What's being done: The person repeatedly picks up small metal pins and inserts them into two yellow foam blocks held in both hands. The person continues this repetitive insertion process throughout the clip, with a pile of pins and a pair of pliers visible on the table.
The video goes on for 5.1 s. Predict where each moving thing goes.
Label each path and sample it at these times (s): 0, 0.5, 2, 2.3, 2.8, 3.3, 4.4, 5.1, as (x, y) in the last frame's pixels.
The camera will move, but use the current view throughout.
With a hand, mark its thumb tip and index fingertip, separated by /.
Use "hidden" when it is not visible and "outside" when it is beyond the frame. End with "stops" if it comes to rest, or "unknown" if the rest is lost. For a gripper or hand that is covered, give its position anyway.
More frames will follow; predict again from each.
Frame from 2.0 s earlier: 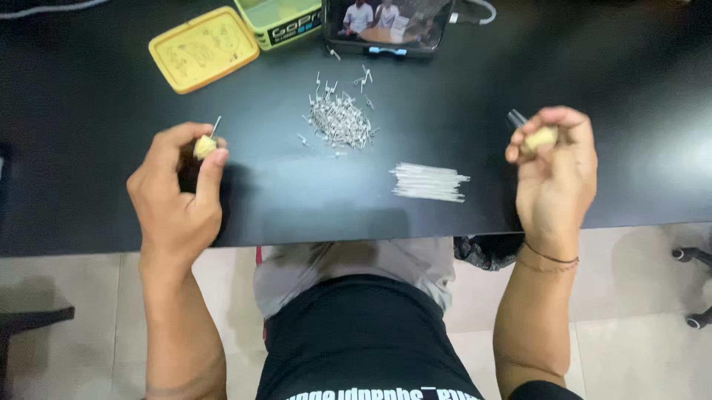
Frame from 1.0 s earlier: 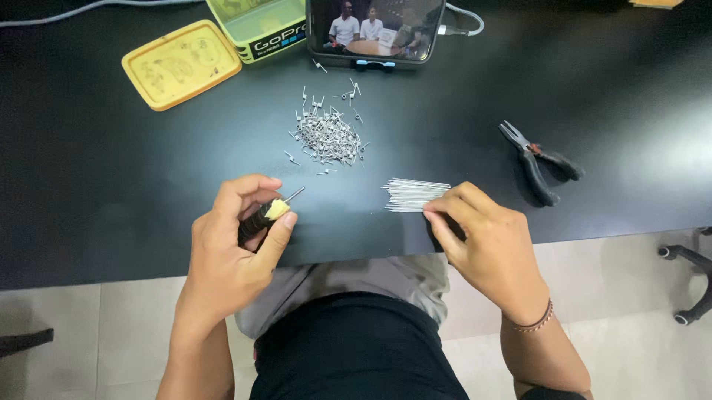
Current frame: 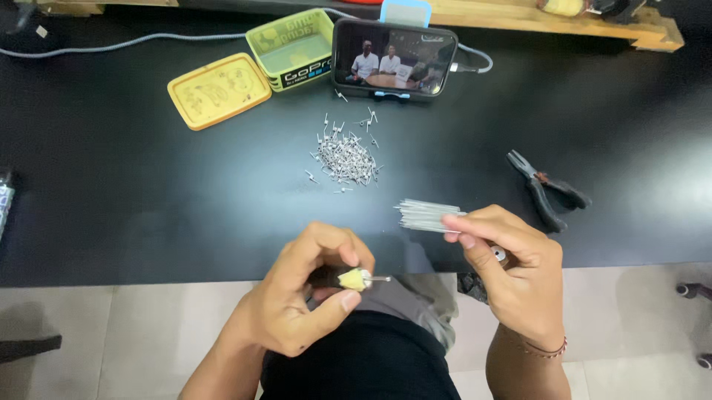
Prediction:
black coiling tool with yellow tip and metal rod: (352, 279) (375, 299) (366, 251) (367, 252) (371, 247) (378, 248) (387, 245) (384, 245)
yellow cylindrical winding cap: (497, 254) (468, 277) (434, 236) (435, 238) (425, 240) (410, 245) (414, 241) (413, 239)
thin metal wire pin: (456, 214) (402, 288) (387, 253) (389, 255) (391, 248) (395, 270) (398, 242) (397, 240)
left hand: (356, 294)/(349, 266) (374, 307)/(380, 289) (377, 259)/(377, 245) (375, 261)/(380, 245) (369, 263)/(383, 242) (383, 258)/(386, 242) (385, 248)/(388, 236) (384, 251)/(378, 241)
right hand: (464, 234)/(447, 222) (437, 262)/(411, 272) (446, 242)/(438, 241) (433, 250)/(430, 239) (432, 257)/(437, 235) (414, 255)/(416, 233) (427, 225)/(435, 249) (420, 234)/(418, 235)

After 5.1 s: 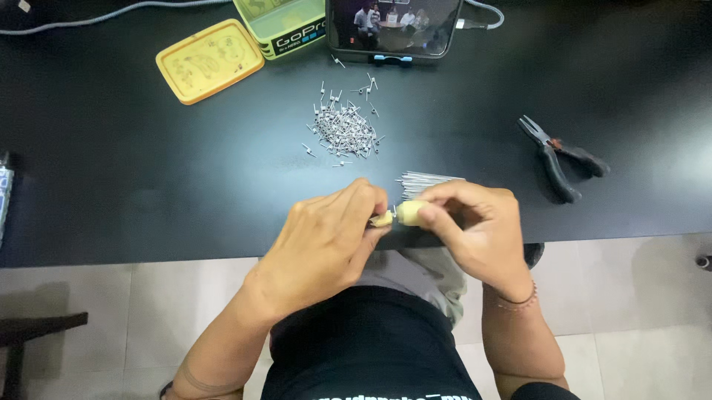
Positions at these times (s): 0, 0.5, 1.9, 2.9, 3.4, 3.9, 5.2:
black coiling tool with yellow tip and metal rod: (382, 219) (318, 145) (379, 238) (381, 219) (398, 228) (396, 222) hidden
yellow cylindrical winding cap: (413, 212) hidden (475, 255) (413, 215) (423, 221) (420, 216) (484, 213)
thin metal wire pin: hidden hidden (394, 244) (399, 226) (404, 228) hidden hidden
left hand: (382, 226)/(375, 215) (343, 171)/(306, 143) (381, 249)/(399, 235) (385, 231)/(391, 213) (391, 232)/(422, 205) (382, 225)/(422, 196) (307, 167)/(325, 143)
right hand: (419, 207)/(418, 208) (448, 205)/(446, 204) (439, 237)/(409, 243) (424, 221)/(423, 209) (441, 200)/(422, 221) (439, 191)/(410, 199) (457, 199)/(444, 196)

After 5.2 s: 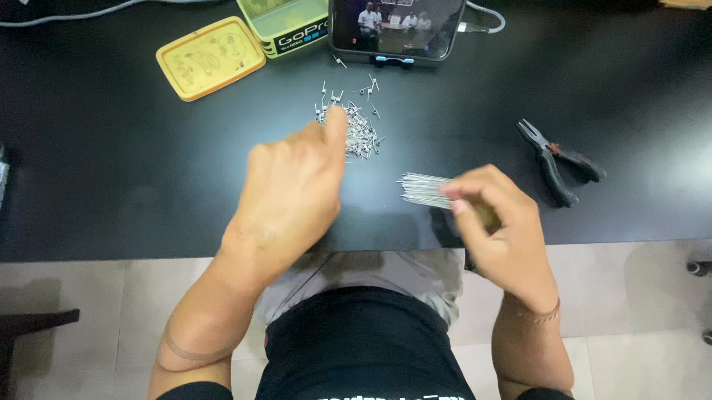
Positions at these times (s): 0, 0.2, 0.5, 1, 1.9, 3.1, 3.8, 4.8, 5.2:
black coiling tool with yellow tip and metal rod: hidden hidden (343, 168) (389, 245) (389, 226) (407, 229) (394, 218) (372, 181) (329, 140)
yellow cylindrical winding cap: (485, 217) (487, 221) (490, 228) (495, 241) (477, 256) (435, 227) (424, 216) (461, 194) (472, 222)
thin metal wire pin: hidden hidden hidden (429, 223) (405, 230) (418, 222) (404, 232) (389, 177) hidden
left hand: (310, 167)/(328, 143) (281, 172)/(302, 133) (346, 183)/(340, 160) (389, 256)/(397, 241) (394, 237)/(404, 222) (404, 231)/(421, 216) (394, 224)/(398, 211) (380, 201)/(366, 174) (320, 149)/(312, 139)
right hand: (458, 202)/(445, 199) (450, 210)/(448, 205) (461, 198)/(458, 199) (447, 223)/(438, 217) (420, 249)/(415, 234) (449, 199)/(472, 243) (425, 226)/(437, 209) (463, 200)/(451, 181) (454, 207)/(450, 207)

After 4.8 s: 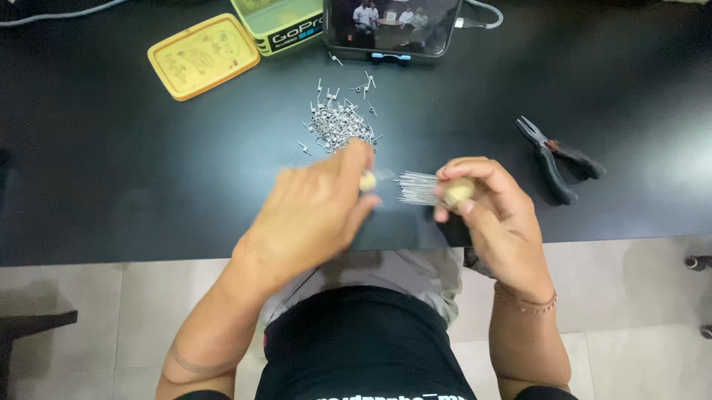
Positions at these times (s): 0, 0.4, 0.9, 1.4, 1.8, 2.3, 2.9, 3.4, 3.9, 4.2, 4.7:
black coiling tool with yellow tip and metal rod: (367, 180) (322, 139) (389, 268) (390, 270) (382, 234) (381, 224) (390, 228) (387, 223) (389, 221) stops
yellow cylindrical winding cap: (457, 192) (469, 221) (486, 262) (475, 242) (472, 258) (441, 216) (422, 226) (421, 220) (419, 217) stops
thin metal wire pin: hidden hidden (413, 275) (405, 267) (399, 235) (401, 230) (401, 246) (398, 236) (398, 230) (401, 224) (406, 212)
left hand: (375, 200)/(361, 173) (313, 148)/(305, 138) (391, 276)/(390, 262) (394, 276)/(394, 264) (384, 245)/(399, 229) (390, 236)/(391, 219) (393, 245)/(387, 219) (390, 231)/(386, 214) (389, 224)/(397, 213) (386, 230)/(422, 199) (390, 221)/(390, 207)
right hand: (460, 198)/(448, 179) (451, 205)/(447, 205) (441, 242)/(419, 249) (430, 234)/(415, 249) (418, 248)/(408, 240) (434, 235)/(448, 211) (425, 224)/(438, 228) (422, 234)/(433, 216) (418, 231)/(430, 210) (439, 189)/(421, 215) (436, 198)/(438, 232)

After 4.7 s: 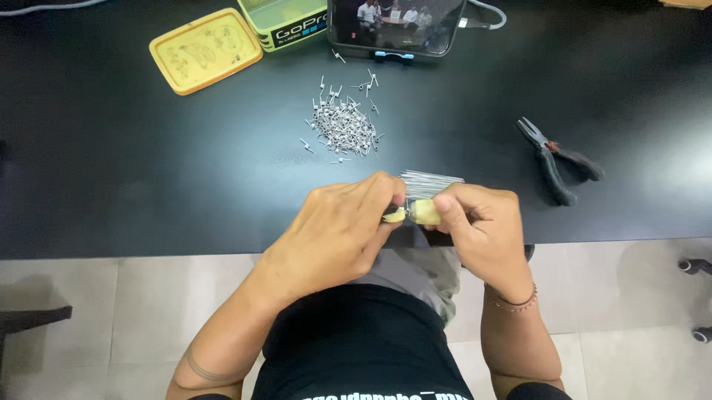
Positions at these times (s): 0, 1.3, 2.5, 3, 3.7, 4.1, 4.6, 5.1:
black coiling tool with yellow tip and metal rod: (394, 214) (394, 267) (387, 219) (393, 221) (411, 226) (402, 221) (402, 222) (379, 211)
yellow cylindrical winding cap: (426, 211) (482, 260) (442, 214) (426, 215) (437, 224) (431, 220) (431, 220) (482, 219)
thin metal wire pin: hidden (418, 265) (405, 223) (406, 239) (416, 210) (413, 217) (414, 218) hidden
left hand: (392, 217)/(393, 204) (397, 274)/(397, 262) (396, 231)/(398, 214) (396, 233)/(398, 213) (404, 230)/(428, 212) (393, 230)/(423, 204) (388, 219)/(401, 214) (340, 181)/(321, 142)
right hand: (439, 195)/(440, 229) (438, 242)/(423, 250) (449, 232)/(455, 206) (428, 222)/(434, 208) (453, 194)/(461, 236) (448, 190)/(459, 238) (448, 193)/(456, 244) (455, 201)/(440, 202)

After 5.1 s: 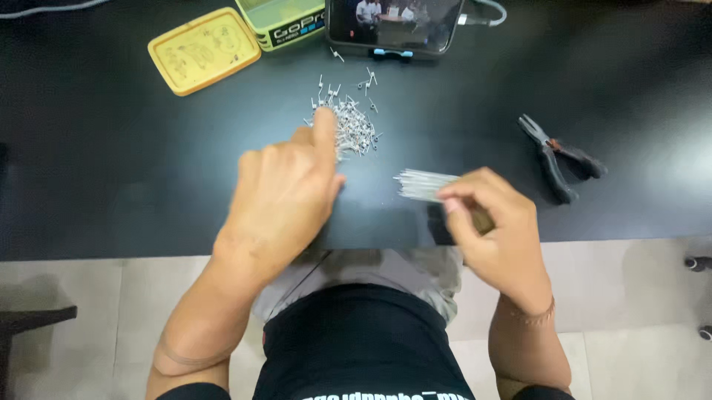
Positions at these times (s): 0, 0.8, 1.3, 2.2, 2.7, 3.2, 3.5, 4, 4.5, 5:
black coiling tool with yellow tip and metal rod: (375, 212) (335, 193) (392, 267) (375, 219) (386, 221) (399, 229) (397, 221) (393, 215) stops
yellow cylindrical winding cap: (479, 219) hidden hidden (450, 232) (431, 214) (428, 225) (427, 217) (423, 213) (422, 207) (427, 210)
thin metal wire pin: hidden hidden (408, 271) (404, 227) (406, 223) (411, 212) (405, 228) (403, 225) (402, 217) (406, 211)
left hand: (338, 181)/(318, 143) (356, 204)/(334, 179) (394, 272)/(398, 262) (378, 230)/(390, 216) (393, 236)/(402, 216) (397, 241)/(394, 222) (393, 226)/(411, 208) (397, 223)/(407, 207) (391, 217)/(393, 201) (394, 229)/(388, 207)
right hand: (452, 200)/(438, 202) (453, 195)/(450, 198) (445, 236)/(425, 252) (438, 244)/(415, 223) (436, 230)/(441, 199) (440, 209)/(459, 236) (424, 238)/(442, 215) (425, 227)/(436, 209) (428, 218)/(437, 201) (432, 222)/(435, 198)

